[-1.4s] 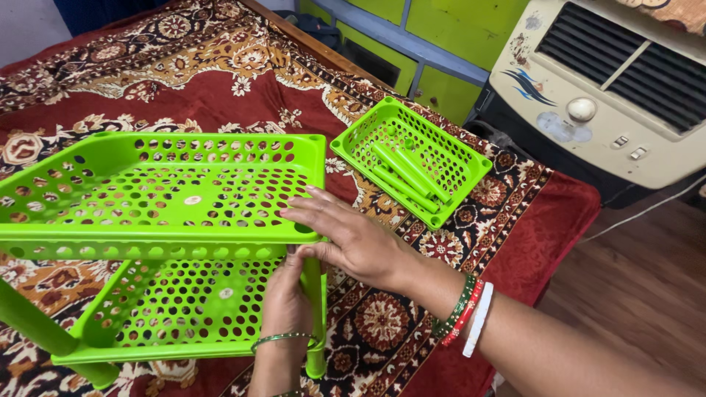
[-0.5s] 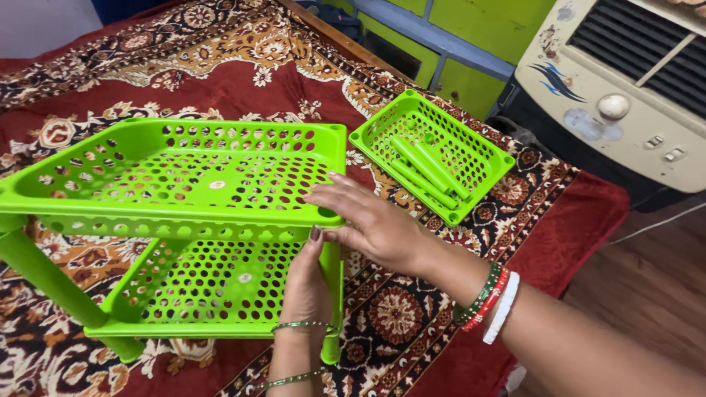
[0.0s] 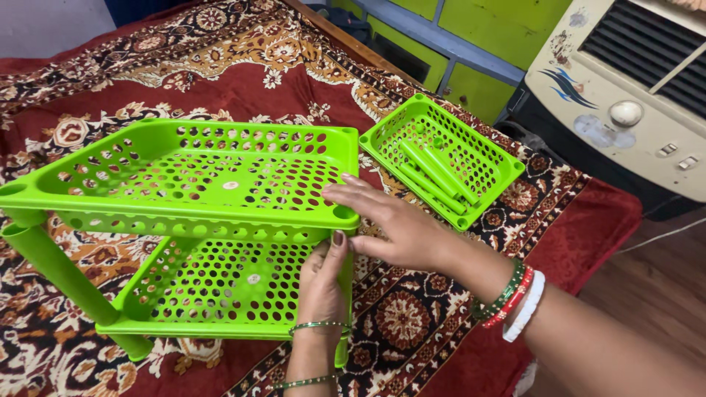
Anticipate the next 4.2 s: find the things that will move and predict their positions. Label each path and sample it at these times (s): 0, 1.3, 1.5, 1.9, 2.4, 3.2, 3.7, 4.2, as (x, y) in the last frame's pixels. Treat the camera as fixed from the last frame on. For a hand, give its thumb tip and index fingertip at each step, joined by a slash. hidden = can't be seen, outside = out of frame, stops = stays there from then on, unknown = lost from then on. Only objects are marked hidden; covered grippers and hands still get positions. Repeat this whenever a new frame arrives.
green perforated plastic tray: (218, 181) (210, 200) (206, 209) (199, 257) (208, 250) (216, 169) (229, 178) (215, 193)
green rack tray with legs: (240, 282) (232, 297) (231, 305) (206, 373) (217, 360) (296, 277) (273, 291) (262, 310)
left hand: (336, 236)/(353, 227) (304, 266)/(319, 241) (284, 260)/(296, 256) (280, 316)/(256, 305) (337, 311)/(305, 313) (207, 293)/(217, 284) (139, 271)/(156, 272) (87, 331)/(101, 311)
right hand: (353, 244)/(325, 193) (322, 285)/(317, 239) (320, 295)/(316, 249) (322, 264)/(317, 215) (332, 201)/(339, 148) (344, 180)/(366, 149) (337, 266)/(324, 225) (319, 299)/(303, 250)

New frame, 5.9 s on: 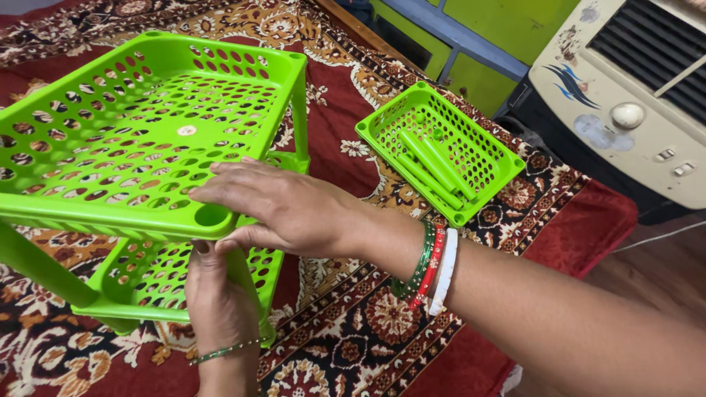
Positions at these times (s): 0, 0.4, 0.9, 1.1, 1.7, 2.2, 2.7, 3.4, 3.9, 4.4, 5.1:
green perforated plastic tray: (170, 130) (169, 130) (173, 129) (172, 128) (165, 130) (165, 131) (133, 131) (113, 148) (113, 149) (117, 149) (140, 152)
green rack tray with legs: (168, 273) (163, 272) (161, 272) (162, 272) (160, 276) (155, 278) (138, 279) (238, 217) (241, 217) (239, 217) (267, 190)
left hand: (206, 243)/(211, 212) (196, 243)/(210, 217) (191, 238)/(209, 213) (202, 245)/(219, 221) (195, 244)/(217, 223) (187, 242)/(211, 221) (149, 239)/(196, 217) (191, 227)/(141, 229) (202, 200)/(173, 167) (204, 204)/(179, 198) (244, 223)/(211, 213)
right hand: (226, 252)/(191, 192) (222, 254)/(191, 193) (218, 251)/(189, 190) (223, 249)/(194, 187) (214, 257)/(185, 191) (210, 256)/(184, 192) (175, 244)/(132, 181) (205, 204)/(225, 186) (206, 213)/(214, 199) (212, 217)/(222, 208) (230, 269)/(248, 226)

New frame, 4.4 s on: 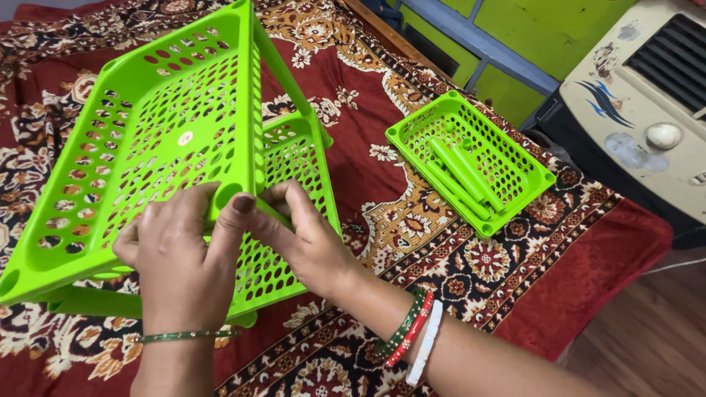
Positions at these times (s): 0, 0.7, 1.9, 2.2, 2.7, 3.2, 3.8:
green perforated plastic tray: (170, 143) (189, 147) (260, 167) (255, 173) (257, 170) (278, 176) (276, 173)
green rack tray with legs: (276, 215) (301, 190) (287, 303) (284, 308) (300, 319) (324, 290) (333, 270)
left hand: (247, 201)/(220, 193) (283, 221)/(250, 209) (162, 285)/(50, 320) (166, 268)/(130, 255) (99, 208)/(84, 200) (231, 279)/(170, 274) (269, 287)/(222, 276)
right hand: (255, 213)/(259, 205) (265, 265)/(282, 224) (338, 177)/(316, 189) (333, 202)/(317, 203) (290, 226)/(300, 221) (370, 178)/(363, 191) (399, 130)/(417, 110)

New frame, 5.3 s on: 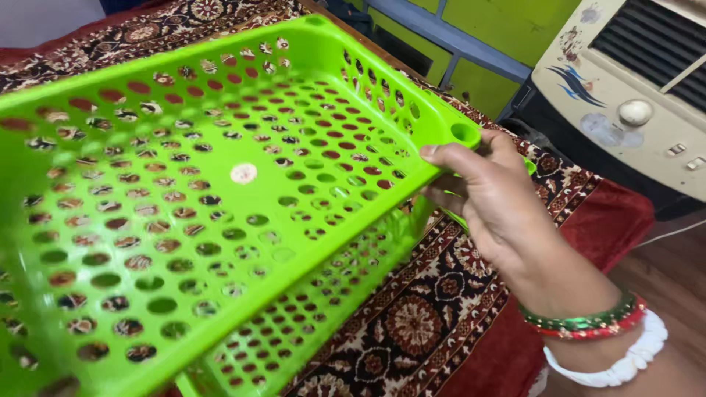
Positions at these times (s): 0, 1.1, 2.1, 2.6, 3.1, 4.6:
green perforated plastic tray: (226, 182) (222, 214) (204, 210) (201, 205) (195, 205) (204, 227)
green rack tray with legs: (298, 314) (315, 284) (221, 325) (208, 323) (200, 327) (219, 350)
left hand: (79, 319)/(68, 303) (310, 261)/(280, 225) (378, 241)/(363, 199) (360, 225)/(344, 184) (352, 217)/(299, 196) (371, 256)/(338, 258)
right hand: (431, 153)/(453, 136) (382, 242)/(379, 207) (356, 245)/(349, 228) (350, 237)/(340, 227) (337, 240)/(330, 232) (386, 263)/(352, 232)

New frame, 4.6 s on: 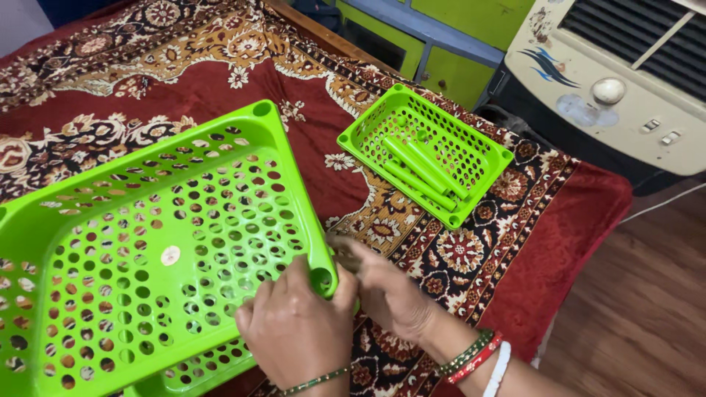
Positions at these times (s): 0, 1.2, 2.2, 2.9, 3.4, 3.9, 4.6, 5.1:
green perforated plastic tray: (163, 254) (169, 260) (130, 250) (151, 267) (177, 286) (180, 304) (216, 321) (328, 189)
green rack tray with legs: (199, 369) (240, 280) stops
left hand: (338, 266)/(305, 270) (145, 360)/(130, 357) (94, 368)/(102, 354) outside/(112, 387) outside outside outside (158, 338)/(104, 285)
right hand: (351, 272)/(321, 241) (303, 254)/(302, 235) (291, 254)/(300, 222) (337, 313)/(346, 245) (400, 394)/(392, 295) outside/(411, 328) outside/(451, 320) (542, 264)/(512, 224)

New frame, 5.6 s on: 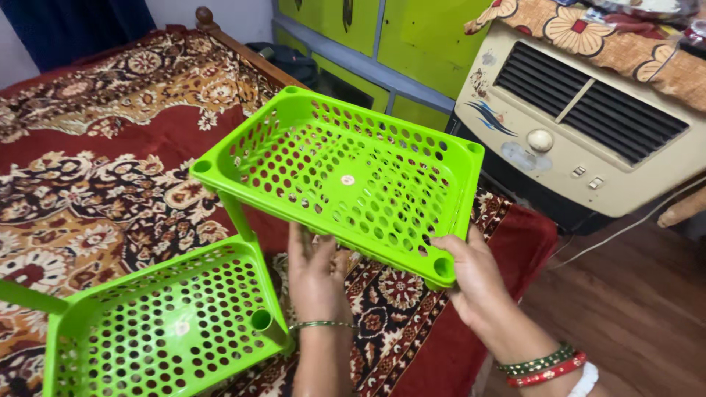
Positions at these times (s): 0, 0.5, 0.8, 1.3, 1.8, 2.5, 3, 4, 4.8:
green perforated plastic tray: (346, 180) (366, 164) (351, 183) (344, 202) (330, 206) stops
green rack tray with legs: (176, 328) (176, 328) (176, 328) (176, 328) (176, 328) (176, 328) (176, 328) (177, 325) (151, 345)
left hand: (331, 240)/(295, 216) (379, 225)/(330, 198) (346, 239)/(310, 223) (335, 255)/(306, 249) (336, 261)/(304, 262) (327, 242)/(319, 221) (178, 382)/(159, 357) (260, 361)/(265, 338) (241, 362)/(227, 331)
right hand: (437, 242)/(439, 221) (424, 221)/(440, 208) (406, 233)/(404, 233) (374, 254)/(376, 250) (370, 261)/(368, 262) (330, 277)/(319, 291) (256, 353)/(264, 316) (287, 346)/(281, 337) (219, 292)/(240, 280)

